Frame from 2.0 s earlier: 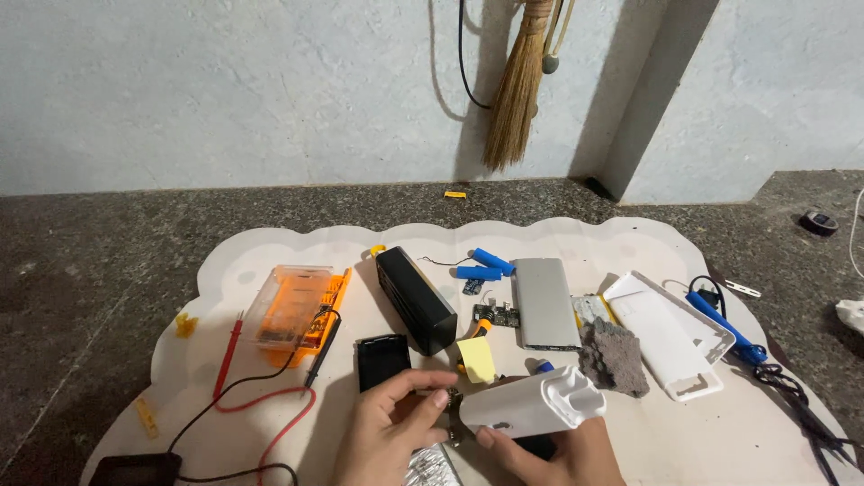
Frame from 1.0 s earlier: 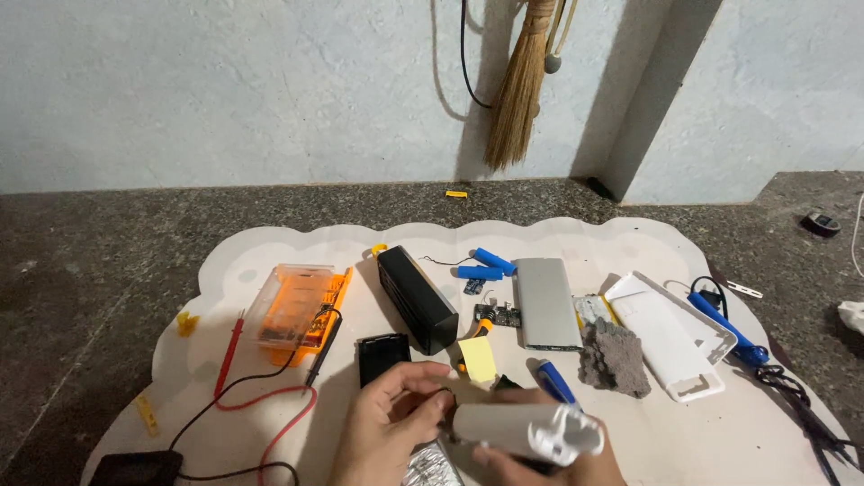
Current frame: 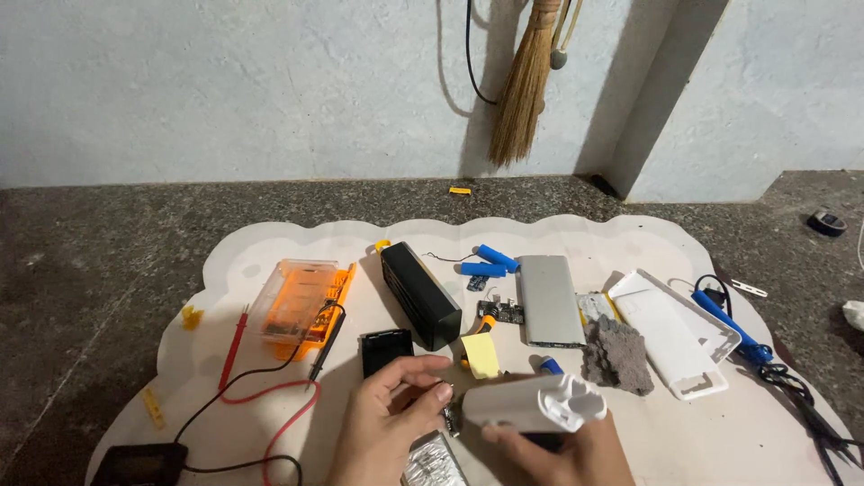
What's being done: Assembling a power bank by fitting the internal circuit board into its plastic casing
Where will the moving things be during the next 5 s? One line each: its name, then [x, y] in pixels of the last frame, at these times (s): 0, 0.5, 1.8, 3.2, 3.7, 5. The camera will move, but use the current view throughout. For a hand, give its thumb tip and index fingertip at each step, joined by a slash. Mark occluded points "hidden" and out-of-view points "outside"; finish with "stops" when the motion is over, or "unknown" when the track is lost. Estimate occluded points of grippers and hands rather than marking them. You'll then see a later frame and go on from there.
white cleaning brush with gray bristles: [531, 405] [525, 405] [548, 390] [525, 428] [516, 434] [540, 381]
small narrow circuit board: [450, 412] [453, 412] [457, 414] [453, 394] stops
right hand: [485, 439]/[506, 385] [482, 435]/[494, 390] [496, 419]/[508, 383] [480, 456]/[487, 396] [506, 430]/[483, 386] [522, 391]/[499, 369]

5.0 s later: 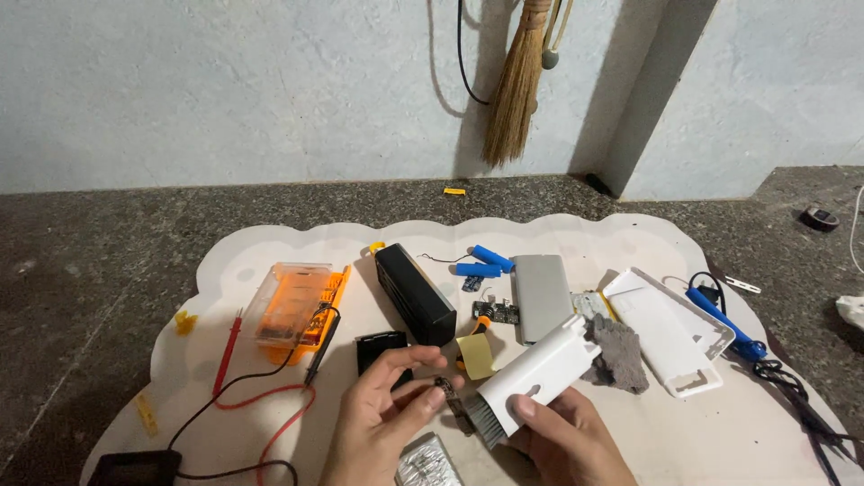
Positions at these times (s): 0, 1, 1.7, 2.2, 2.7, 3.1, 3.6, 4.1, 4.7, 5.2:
white cleaning brush with gray bristles: [533, 381] [541, 391] [551, 400] [549, 381] [549, 377] [554, 399] [560, 400] [548, 380] [555, 391] [554, 398]
small narrow circuit board: [450, 397] [452, 373] [452, 391] [455, 392] [455, 393] [458, 396] [459, 396] [453, 390] [460, 390] [456, 399]
left hand: [440, 393]/[434, 359] [441, 388]/[441, 373] [450, 404]/[454, 386] [454, 400]/[452, 387] [454, 401]/[458, 388] [460, 404]/[461, 391] [457, 402]/[457, 391] [447, 391]/[449, 381] [453, 398]/[452, 388] [459, 402]/[459, 397]
right hand: [515, 391]/[492, 369] [495, 423]/[512, 372] [498, 431]/[525, 376] [503, 407]/[509, 387] [502, 401]/[508, 384] [498, 421]/[527, 382] [502, 418]/[528, 378] [504, 406]/[506, 386] [503, 399]/[521, 374] [502, 413]/[526, 374]

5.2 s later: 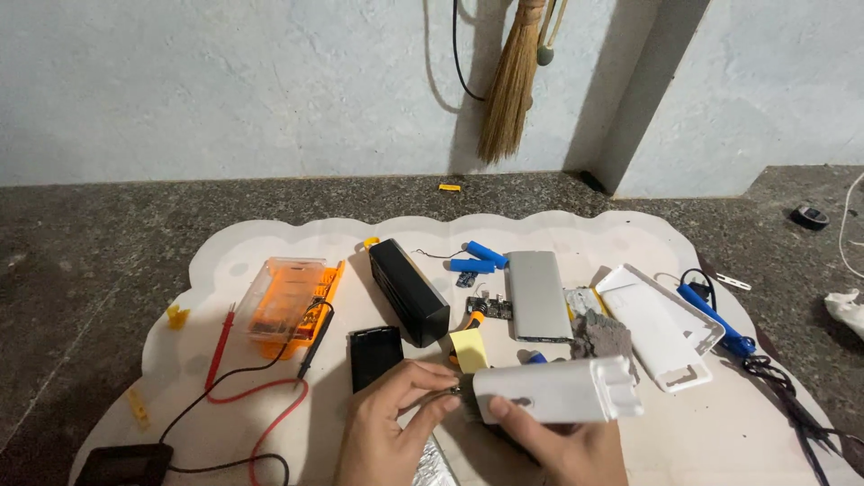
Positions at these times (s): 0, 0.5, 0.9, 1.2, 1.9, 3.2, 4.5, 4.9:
left hand: [454, 395]/[454, 390] [456, 395]/[451, 393] [454, 395]/[452, 390] [448, 405]/[451, 402] [443, 388]/[443, 374] [451, 398]/[450, 385] stops
right hand: [497, 406]/[521, 368] [500, 378]/[518, 355] [498, 398]/[514, 372] [488, 415]/[523, 385] [499, 404]/[526, 370] stops

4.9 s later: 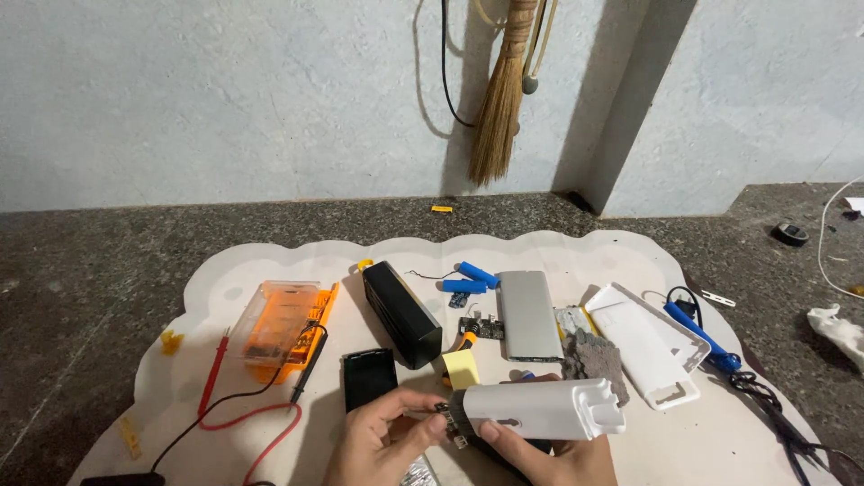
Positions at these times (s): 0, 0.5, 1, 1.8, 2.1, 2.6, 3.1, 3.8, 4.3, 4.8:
white cleaning brush with gray bristles: [536, 409] [537, 412] [542, 405] [546, 406] [555, 402] [534, 414] [542, 416] [531, 420] [536, 420] [539, 402]
small narrow circuit board: [451, 424] [459, 430] [448, 419] [445, 416] [445, 417] [438, 409] [436, 406] [436, 413] [434, 411] [432, 405]
left hand: [442, 419]/[442, 406] [453, 426]/[453, 420] [436, 413]/[435, 405] [431, 409]/[435, 399] [430, 411]/[437, 400] [423, 404]/[425, 394] [424, 403]/[424, 395] [437, 415]/[438, 392] [436, 412]/[430, 379] [440, 414]/[433, 394]
right hand: [485, 429]/[510, 393] [486, 425]/[512, 392] [488, 415]/[515, 391] [493, 429]/[515, 395] [502, 418]/[520, 391] [481, 435]/[512, 401] [487, 437]/[517, 396] [478, 443]/[508, 401] [479, 440]/[507, 398] [490, 416]/[510, 387]

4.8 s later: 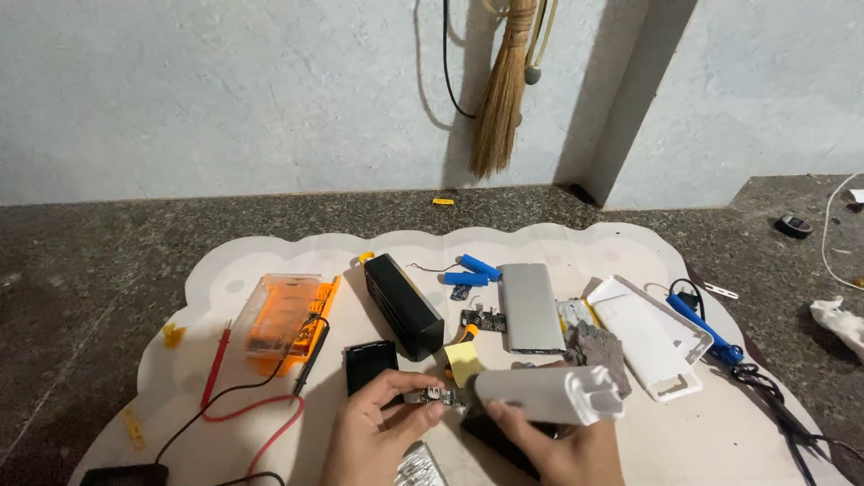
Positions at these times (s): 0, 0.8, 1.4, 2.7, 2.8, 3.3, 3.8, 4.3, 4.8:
white cleaning brush with gray bristles: [541, 394] [527, 409] [528, 390] stops
small narrow circuit board: [435, 397] [446, 411] [449, 401] [447, 397] [452, 404] [453, 407] [452, 406] [458, 404] [450, 405]
left hand: [442, 406]/[435, 386] [445, 407]/[439, 380] [446, 417]/[446, 375] [443, 412]/[437, 380] [448, 419]/[444, 384] [452, 423]/[448, 394] [452, 423]/[447, 393] [460, 434]/[451, 392] [454, 427]/[444, 391]
right hand: [493, 408]/[513, 379] [481, 428]/[501, 390] [484, 411]/[502, 381] [505, 395]/[495, 381] [500, 395]/[493, 385] [491, 402]/[493, 393] [485, 405]/[488, 384] [482, 409]/[491, 385] [481, 413]/[487, 390]

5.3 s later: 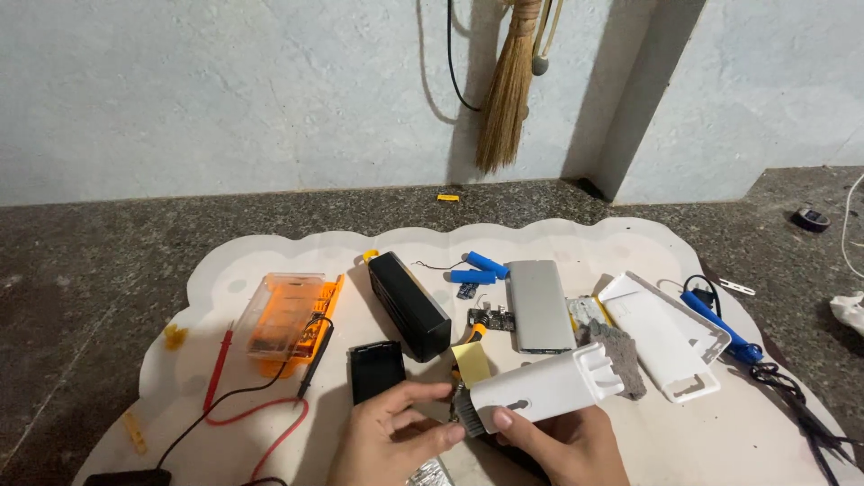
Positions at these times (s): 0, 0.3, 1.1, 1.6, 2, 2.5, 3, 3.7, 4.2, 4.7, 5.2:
white cleaning brush with gray bristles: [537, 390] [536, 393] [531, 434] [540, 437] [532, 426] [535, 424] [534, 421] [533, 420] [536, 418] [536, 426] [538, 427]
left hand: [462, 432]/[453, 391] [458, 429]/[450, 390] [453, 425]/[446, 387] [457, 429]/[453, 389] [449, 421]/[445, 385] [445, 420]/[443, 386] [442, 421]/[442, 384] [438, 417]/[439, 384] [439, 417]/[440, 379] [443, 421]/[440, 383] [445, 423]/[443, 385]
right hand: [495, 411]/[501, 402] [491, 421]/[500, 386] [473, 438]/[498, 394] [484, 449]/[500, 399] stops

